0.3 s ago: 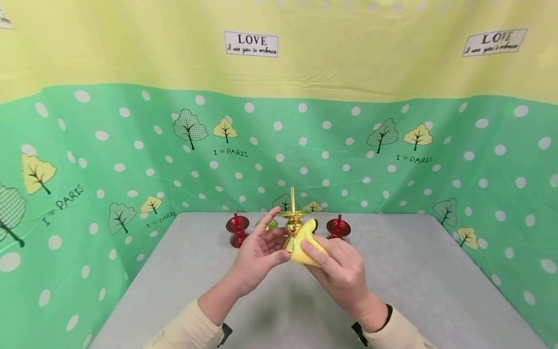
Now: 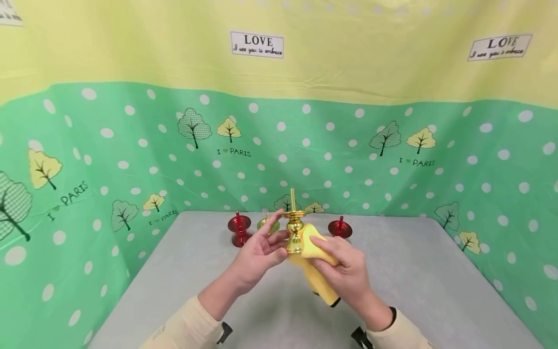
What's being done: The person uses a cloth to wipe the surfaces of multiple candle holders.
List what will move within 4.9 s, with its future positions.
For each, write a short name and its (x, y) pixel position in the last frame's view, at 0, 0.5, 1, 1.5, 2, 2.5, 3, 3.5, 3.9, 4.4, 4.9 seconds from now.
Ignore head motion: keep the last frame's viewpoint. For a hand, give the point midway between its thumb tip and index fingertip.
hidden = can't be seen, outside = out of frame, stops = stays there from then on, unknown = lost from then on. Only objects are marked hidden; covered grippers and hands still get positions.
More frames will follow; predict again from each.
gold candle holder: (295, 229) (299, 227) (293, 238) (293, 243) (294, 244) (311, 234) (318, 232) stops
yellow cloth: (315, 259) (305, 249) (309, 266) (308, 261) (332, 278) (381, 268) (384, 266) (384, 265) (384, 267) (380, 268) (375, 269)
left hand: (285, 230) (286, 228) (283, 230) (288, 236) (290, 240) (305, 233) (310, 232) (308, 230) (299, 244) (260, 235) (265, 227)
right hand: (308, 250) (297, 260) (303, 264) (302, 271) (324, 277) (374, 259) (379, 256) (380, 256) (380, 255) (375, 256) (368, 258)

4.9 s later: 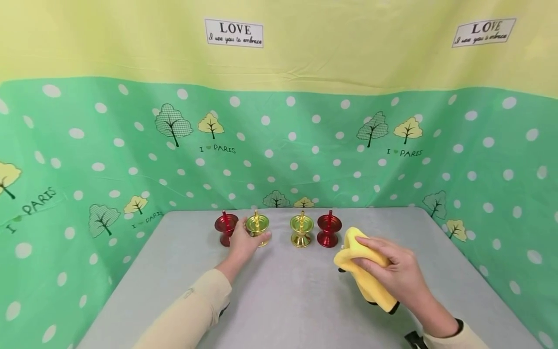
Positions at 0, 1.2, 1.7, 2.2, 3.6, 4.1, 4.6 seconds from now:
gold candle holder: (257, 229) (267, 243) (277, 258) (259, 245) (280, 256) (284, 244) (277, 245)
yellow cloth: (364, 265) (314, 243) (296, 245) (338, 250) (299, 262) (301, 246) (299, 259)
left hand: (252, 226) (274, 245) (289, 259) (268, 239) (285, 250) (283, 238) (280, 239)
right hand: (356, 254) (309, 254) (290, 255) (324, 241) (292, 264) (295, 251) (288, 260)

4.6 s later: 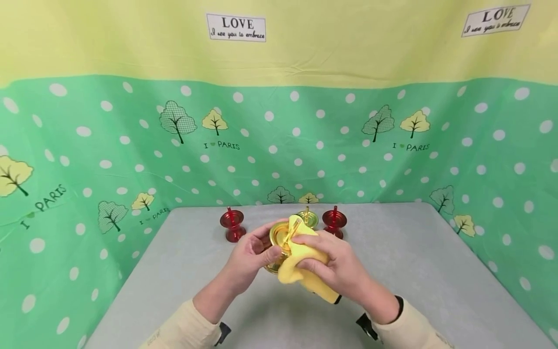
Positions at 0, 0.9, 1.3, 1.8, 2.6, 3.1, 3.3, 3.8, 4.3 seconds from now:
gold candle holder: (280, 242) (277, 252) (284, 238) (277, 258) (286, 238) (273, 256) (275, 243) (277, 246) (280, 245)
yellow cloth: (303, 256) (306, 256) (305, 241) (306, 260) (308, 241) (300, 260) (298, 258) (305, 251) (310, 274)
left hand: (283, 236) (275, 247) (284, 230) (283, 244) (284, 230) (275, 246) (277, 240) (279, 232) (283, 247)
right hand: (291, 257) (294, 254) (292, 252) (296, 263) (295, 250) (288, 268) (286, 267) (292, 257) (296, 248)

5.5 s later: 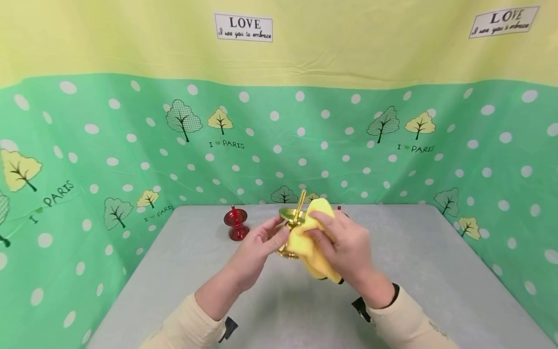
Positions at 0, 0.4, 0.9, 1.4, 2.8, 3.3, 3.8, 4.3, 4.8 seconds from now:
gold candle holder: (291, 226) (297, 213) (292, 201) stops
yellow cloth: (312, 239) (319, 229) (319, 226) (312, 227) (312, 226) (310, 224) (309, 224) (313, 229) (313, 230)
left hand: (289, 223) (296, 221) (285, 210) (288, 211) (289, 214) stops
right hand: (306, 224) (320, 213) (328, 204) (303, 211) (306, 210) stops

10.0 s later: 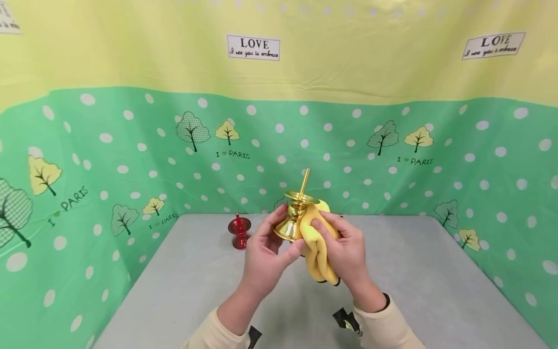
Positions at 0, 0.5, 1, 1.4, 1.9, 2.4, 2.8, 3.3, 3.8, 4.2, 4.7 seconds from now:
gold candle holder: (296, 209) (298, 211) (301, 213) (292, 216) (279, 219) (278, 221) (280, 229) (286, 225) (286, 233) (292, 228) (289, 228)
yellow cloth: (319, 241) (317, 251) (315, 259) (313, 263) (305, 259) (303, 256) (313, 257) (304, 271) (312, 271) (307, 274) (313, 270)
left hand: (292, 225) (292, 226) (295, 226) (294, 221) (280, 217) (277, 213) (278, 216) (278, 212) (283, 219) (282, 213) (288, 222)
right hand: (311, 222) (311, 229) (310, 224) (307, 228) (301, 240) (298, 243) (300, 240) (302, 238) (299, 250) (303, 242) (301, 249)

